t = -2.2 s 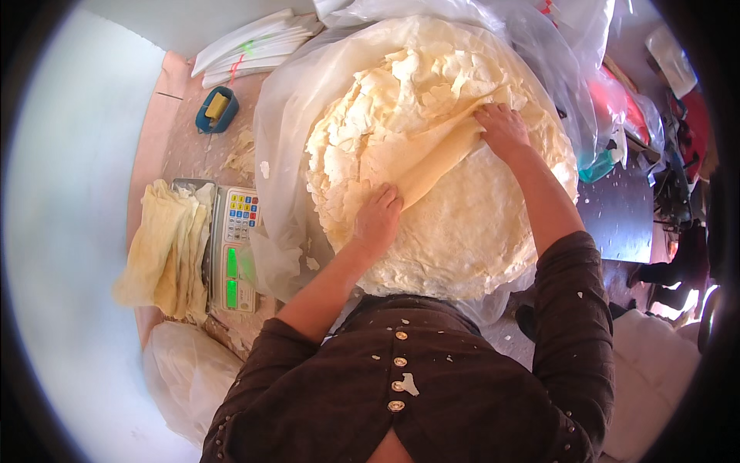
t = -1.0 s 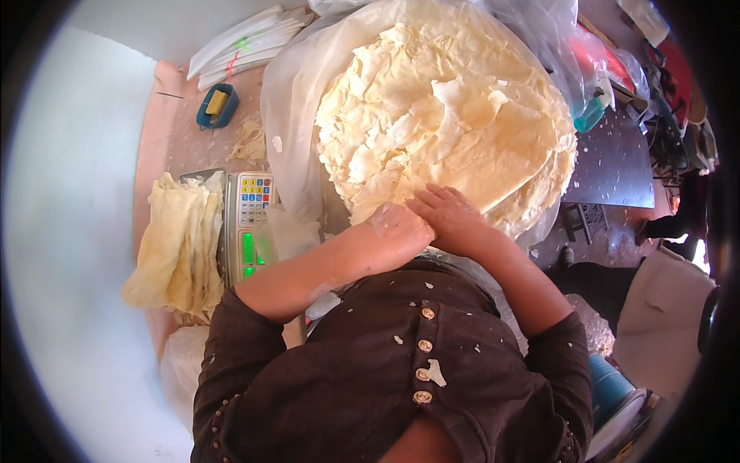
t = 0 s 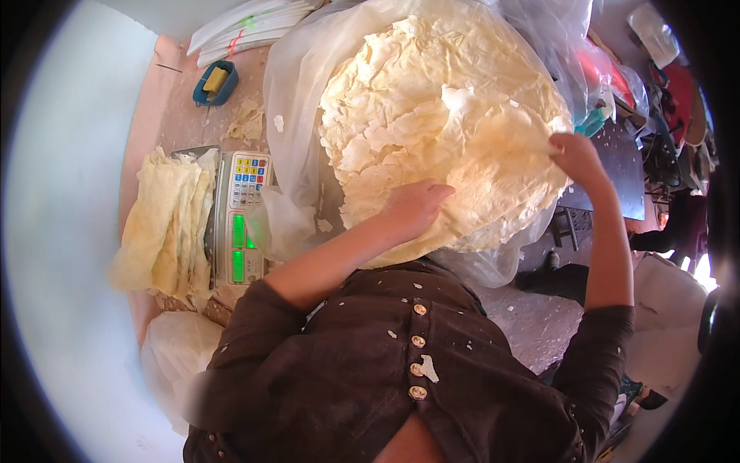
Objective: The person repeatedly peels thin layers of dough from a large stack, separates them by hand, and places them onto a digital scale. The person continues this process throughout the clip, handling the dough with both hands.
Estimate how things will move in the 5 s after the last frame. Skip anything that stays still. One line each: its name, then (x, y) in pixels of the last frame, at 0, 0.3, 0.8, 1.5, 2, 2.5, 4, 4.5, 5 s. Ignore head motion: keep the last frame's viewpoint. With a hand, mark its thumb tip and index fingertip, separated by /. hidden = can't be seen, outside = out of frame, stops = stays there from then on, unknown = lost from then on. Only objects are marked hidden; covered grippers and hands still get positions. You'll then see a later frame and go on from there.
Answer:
thin pale dough sheet: (445, 168) (402, 150) (409, 152) (412, 73) (421, 156) (459, 149) (448, 144) (458, 139) (512, 145)
left hand: (432, 201)/(443, 188) (359, 171)/(351, 136) (386, 238)/(395, 212) (483, 225)/(494, 207) (372, 144)/(382, 131) (390, 139)/(394, 125) (408, 159)/(397, 141) (441, 147)/(450, 133) (523, 178)/(523, 152)
right hand: (552, 155)/(548, 140) (472, 72)/(460, 34) (441, 157)/(441, 126) outside (509, 201)/(516, 189) (403, 194)/(406, 172) (429, 158)/(442, 128) (450, 143)/(450, 126) (528, 176)/(519, 160)

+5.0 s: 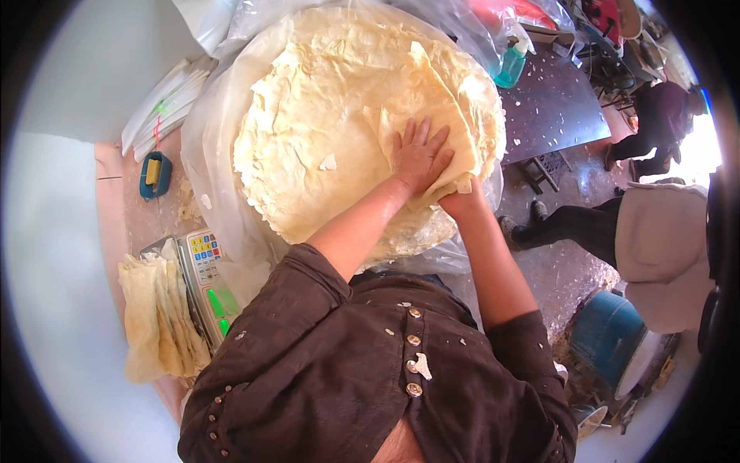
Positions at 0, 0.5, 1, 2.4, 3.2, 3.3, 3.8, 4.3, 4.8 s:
thin pale dough sheet: (430, 127) (429, 134) (405, 155) (152, 323) (156, 303) (159, 300) (140, 311) (143, 321) (143, 321)
thin pale dough sheet: (335, 133) (335, 133) (335, 133) (335, 133) (335, 133) (335, 133) (335, 133) (335, 133) (366, 149)
left hand: (454, 155)/(446, 128) (409, 155)/(388, 130) (374, 148)/(384, 143) (127, 334)/(125, 314) (115, 304)/(121, 303) (118, 299)/(121, 298) (104, 252)/(102, 242) (414, 231)/(417, 208) (423, 218)/(424, 205)
right hand: (457, 151)/(445, 138) (459, 179)/(471, 167) (442, 189)/(442, 177) (325, 234)/(321, 227) (332, 230)/(329, 223) (334, 232)/(332, 225) (397, 242)/(396, 229) (427, 255)/(428, 242) (444, 233)/(448, 217)

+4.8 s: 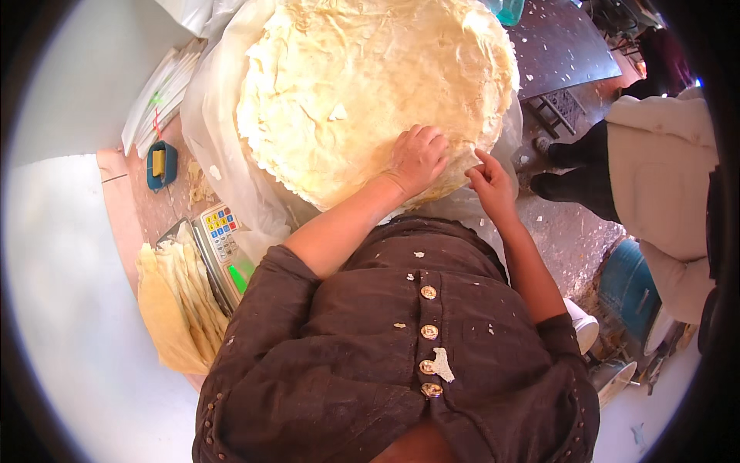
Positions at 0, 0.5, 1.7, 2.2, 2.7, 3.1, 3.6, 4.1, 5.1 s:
thin pale dough sheet: (376, 93) (383, 92) (384, 87) (393, 90) (387, 70) (382, 81) (385, 76) (377, 86) (378, 78)
left hand: (446, 159)/(445, 145) (457, 134)/(452, 133) (451, 115)/(451, 114) (360, 88)/(363, 90) (406, 94)/(410, 97) (403, 95)/(389, 72) (349, 42)/(346, 45) (303, 99)/(294, 90) (278, 41)/(280, 41)
right hand: (468, 174)/(471, 158) (459, 176)/(459, 158) (455, 142)/(468, 113) (473, 152)/(481, 127) (440, 106)/(439, 99) (456, 89)/(459, 81) (458, 79)/(460, 71) (434, 81)/(431, 67) (442, 62)/(436, 41)

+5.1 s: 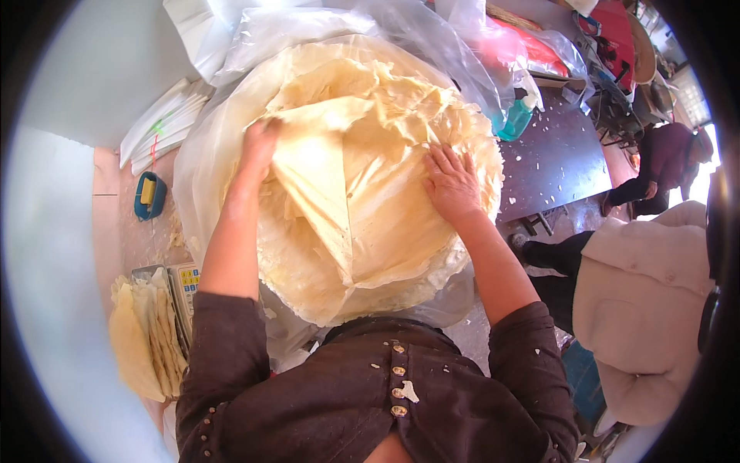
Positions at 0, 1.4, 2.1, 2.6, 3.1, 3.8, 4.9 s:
thin pale dough sheet: (364, 179) (242, 214) (233, 89) (343, 236) (319, 239) (344, 236) (278, 264)
left hand: (277, 122)/(280, 119) (38, 171)/(49, 142) (84, 128)/(101, 101) (312, 322)/(325, 315) (314, 329)/(320, 313) (335, 297)/(337, 287) (221, 235)/(248, 212)
right hand: (429, 179)/(429, 156) (376, 249)/(374, 205) (519, 117)/(517, 90) (467, 297)/(473, 294) (334, 307)/(301, 274) (396, 257)/(368, 248) (276, 270)/(272, 237)

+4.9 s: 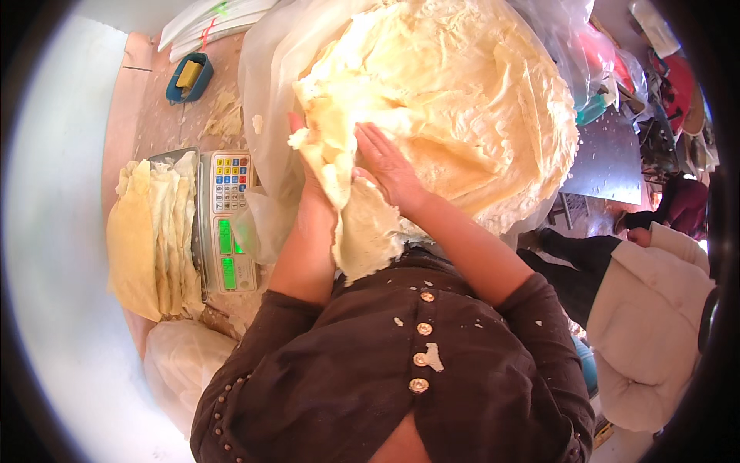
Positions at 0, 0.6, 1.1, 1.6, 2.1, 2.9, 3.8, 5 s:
thin pale dough sheet: (358, 162) (429, 146) (425, 157) (415, 151) (477, 150) (445, 125) (273, 111) (89, 270)
left hand: (297, 114)/(335, 98) (409, 83)/(386, 69) (403, 188)/(415, 163) (391, 167)/(400, 171) (494, 185)/(515, 165) (428, 139)/(425, 115) (240, 196)/(247, 166) (99, 309)/(97, 297)
right hand: (355, 168)/(358, 131) (475, 158)/(452, 155) (480, 178)/(488, 158) (422, 214)/(434, 166) (502, 188)/(482, 169) (491, 174)/(482, 160) (293, 14)/outside (71, 197)/(70, 191)

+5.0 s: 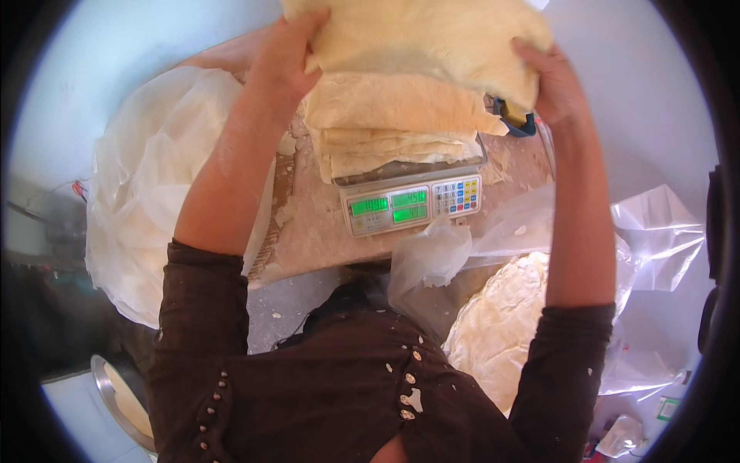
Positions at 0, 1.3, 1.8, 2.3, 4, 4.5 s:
thin pale dough sheet: (422, 41) (405, 90) stops
thin pale dough sheet: (503, 330) (503, 330) (503, 330) (503, 330) (606, 263) hidden
left hand: (323, 21)/(332, 19) (421, 289)/(447, 273) (428, 272)/(446, 250) (425, 280)/(434, 272) (692, 233)/(690, 234) unknown
right hand: (514, 46)/(506, 34) (436, 297)/(446, 275) (429, 342)/(438, 331) (453, 402)/(457, 400) (496, 355)/(510, 347) (603, 382)/(609, 371)

